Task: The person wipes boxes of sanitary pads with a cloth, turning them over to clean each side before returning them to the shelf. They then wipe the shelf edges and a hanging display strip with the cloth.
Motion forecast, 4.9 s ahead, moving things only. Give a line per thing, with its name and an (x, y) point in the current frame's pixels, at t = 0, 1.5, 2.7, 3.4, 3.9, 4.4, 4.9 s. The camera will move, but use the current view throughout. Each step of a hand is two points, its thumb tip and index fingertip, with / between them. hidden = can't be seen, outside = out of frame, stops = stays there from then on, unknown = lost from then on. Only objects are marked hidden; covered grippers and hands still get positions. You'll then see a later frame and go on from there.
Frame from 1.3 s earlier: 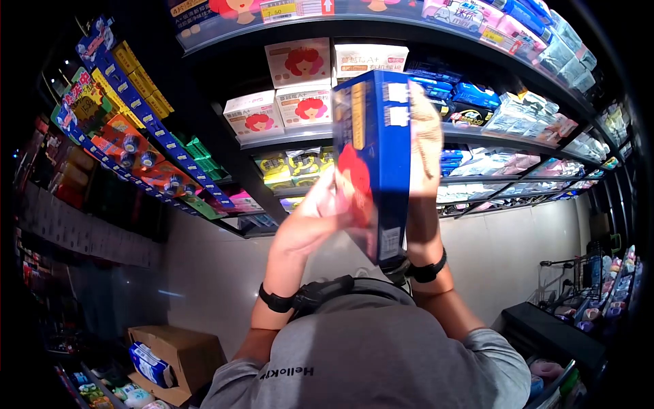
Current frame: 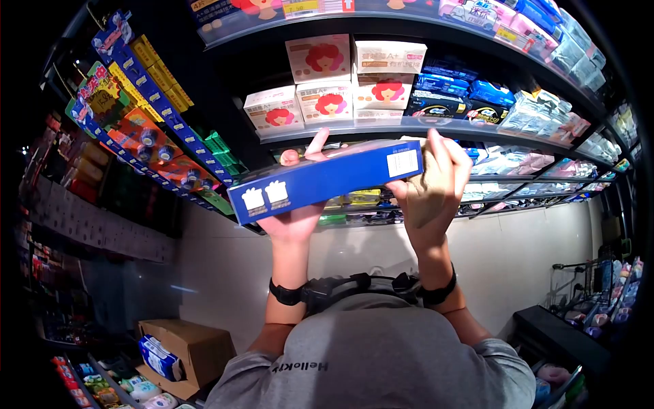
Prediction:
blue sanitary pad box: (327, 179) (332, 167) (344, 152) (318, 161) (292, 144) (294, 142) (292, 135)
beige cloth: (430, 186) (435, 200) (434, 161) (400, 155) (384, 82) (407, 94) (443, 178)
white sanitary pad box: (390, 57) (390, 57) (390, 57) (390, 57) (384, 57) (391, 62) (408, 106)
left hand: (242, 171)/(298, 147) (249, 174)/(303, 142) (266, 147)/(323, 126) (293, 174)/(265, 158) (268, 146)/(252, 133) (271, 142)/(263, 123) (263, 142)/(256, 121)
right hand: (384, 179)/(419, 136) (363, 216)/(359, 186) (391, 171)/(407, 130) (409, 120)/(397, 124) (389, 87)/(387, 40) (402, 84)/(407, 53) (420, 147)/(460, 127)

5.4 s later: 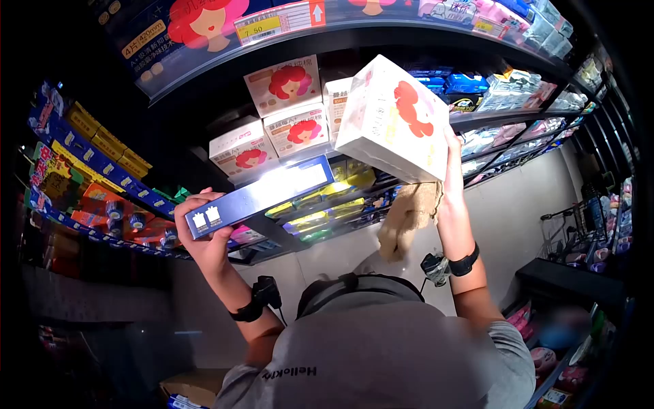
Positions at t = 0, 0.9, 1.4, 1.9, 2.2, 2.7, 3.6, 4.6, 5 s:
blue sanitary pad box: (260, 196) (215, 223) (214, 224) (217, 196) (238, 173) (240, 169) (239, 170) (244, 186) (260, 200)
beige cloth: (409, 215) (412, 210) (410, 206) (419, 208) (435, 207) (432, 211) (429, 214) (464, 160) (447, 119)
white sanitary pad box: (395, 121) (348, 153) (352, 155) (378, 137) (388, 141) (401, 137) (396, 139) (414, 98) (396, 81)
left hand: (233, 225)/(202, 197) (204, 286)/(146, 256) (195, 280)/(144, 246) (210, 242)/(152, 210) (218, 229)/(162, 191) (226, 217)/(172, 181) (217, 212)/(171, 179) (210, 231)/(177, 204) (231, 243)/(193, 221)
right hand: (446, 125)/(419, 118) (391, 112)/(361, 124) (380, 105)/(356, 115) (417, 96)/(382, 110) (434, 100)/(397, 111) (435, 104)/(409, 111) (431, 106)/(406, 114) (449, 139)/(466, 89) (432, 95)/(438, 73)

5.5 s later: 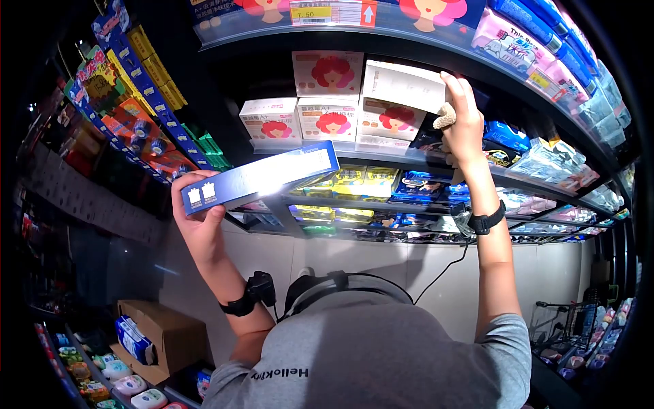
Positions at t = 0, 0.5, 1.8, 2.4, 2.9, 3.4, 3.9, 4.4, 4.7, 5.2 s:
blue sanitary pad box: (261, 177) (276, 162) (254, 143) (225, 163) (252, 168) (272, 166) (264, 127) (280, 126) (272, 123) (277, 113)
beige cloth: (446, 121) (453, 138) (352, 196) (357, 172) (342, 176) (332, 149) (318, 157) (326, 163) (317, 161) (330, 158)
left hand: (220, 205)/(199, 174) (237, 180)/(219, 153) (227, 169)/(199, 142) (210, 191)/(178, 164) (207, 200)/(192, 164) (251, 172)/(227, 140) (292, 195)/(257, 111) (294, 197)/(259, 125) (283, 198)/(266, 140) (279, 185)/(257, 127)
right hand: (444, 105)/(444, 74) (438, 110)/(439, 73) (387, 142)/(369, 143) (411, 173)/(389, 145) (301, 201)/(322, 133) (320, 179)/(334, 152) (290, 185)/(294, 158) (285, 194)/(299, 156) (280, 193)/(293, 157) (293, 190)/(300, 158)

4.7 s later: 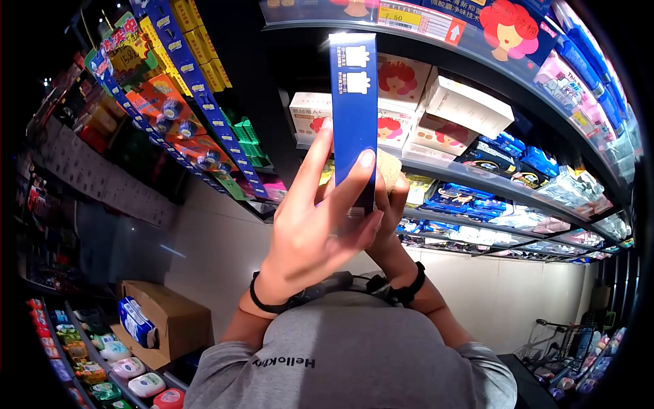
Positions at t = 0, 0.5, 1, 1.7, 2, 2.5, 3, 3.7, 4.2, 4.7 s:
blue sanitary pad box: (355, 126) (363, 116) (339, 105) (236, 152) (252, 150) (247, 162) (238, 165) (303, 217) (537, 125) hidden
beige cloth: (388, 171) (403, 169) (380, 162) (315, 178) (335, 193) (323, 194) (299, 205) (413, 223) (543, 311) hidden
left hand: (369, 210)/(367, 149) (369, 197)/(359, 132) (332, 180)/(319, 137) (238, 167)/(225, 92) (249, 165)/(240, 146) (238, 171)/(237, 154) (231, 162)/(207, 139) (253, 207)/(261, 168) (429, 107)/(487, 105) unknown
right hand: (343, 198)/(365, 163) (358, 196)/(375, 167) (331, 184)/(349, 152) (299, 194)/(290, 162) (313, 207)/(314, 173) (295, 214)/(306, 192) (259, 234)/(244, 237) (375, 239)/(400, 228) (582, 325)/(611, 240) unknown

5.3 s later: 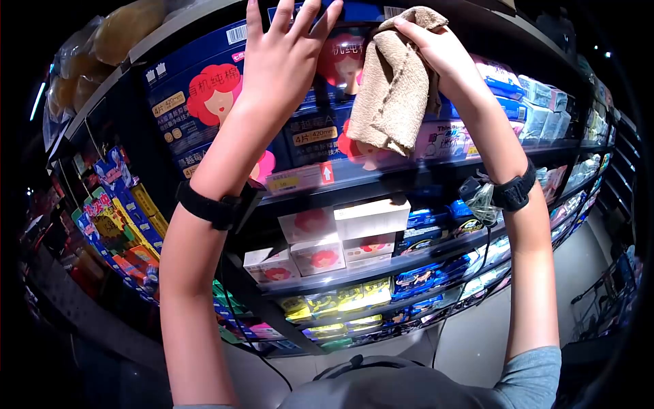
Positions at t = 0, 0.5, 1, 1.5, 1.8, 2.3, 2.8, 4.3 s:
beige cloth: (393, 87) (386, 321) (349, 339) (339, 287) (322, 294) (283, 296) (341, 290) (354, 287)
left hand: (315, 44)/outside (371, 314)/(378, 261) (328, 351)/(326, 320) (313, 306)/(315, 286) (296, 304)/(292, 287) (277, 304)/(272, 290) (315, 300)/(319, 282) (338, 305)/(337, 283)
right hand: (401, 20)/(402, 22) (399, 302)/(384, 264) (369, 308)/(363, 298) (378, 289)/(366, 281) (349, 292)/(336, 277) (297, 297)/(290, 288) (364, 284)/(358, 275) (365, 287)/(360, 275)

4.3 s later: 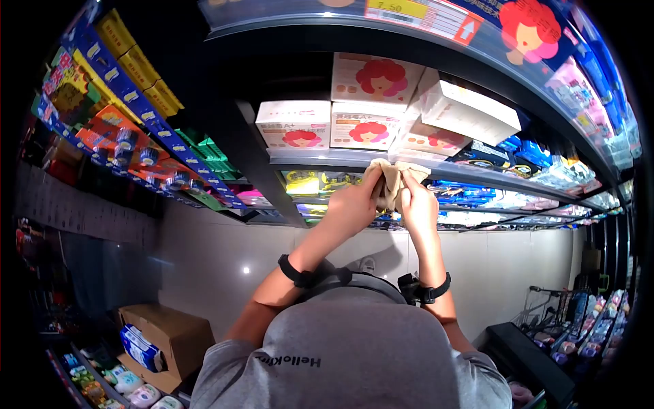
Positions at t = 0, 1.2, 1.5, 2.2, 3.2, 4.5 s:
beige cloth: (393, 181) (213, 99) (228, 112) (180, 162) (87, 48) (189, 212)
blue hanging display strip: (143, 105) (143, 105) (143, 105) (143, 105) (145, 104) (190, 162)
left hand: (368, 198)/(373, 169) (234, 137)/(222, 104) (246, 142)/(236, 112) (157, 200)/(154, 166) (182, 179)/(182, 183) (204, 213)/(206, 201)
right hand: (407, 186)/(403, 168) (218, 128)/(208, 98) (227, 135)/(225, 108) (192, 180)/(184, 151) (100, 66)/(93, 54) (201, 225)/(200, 219)

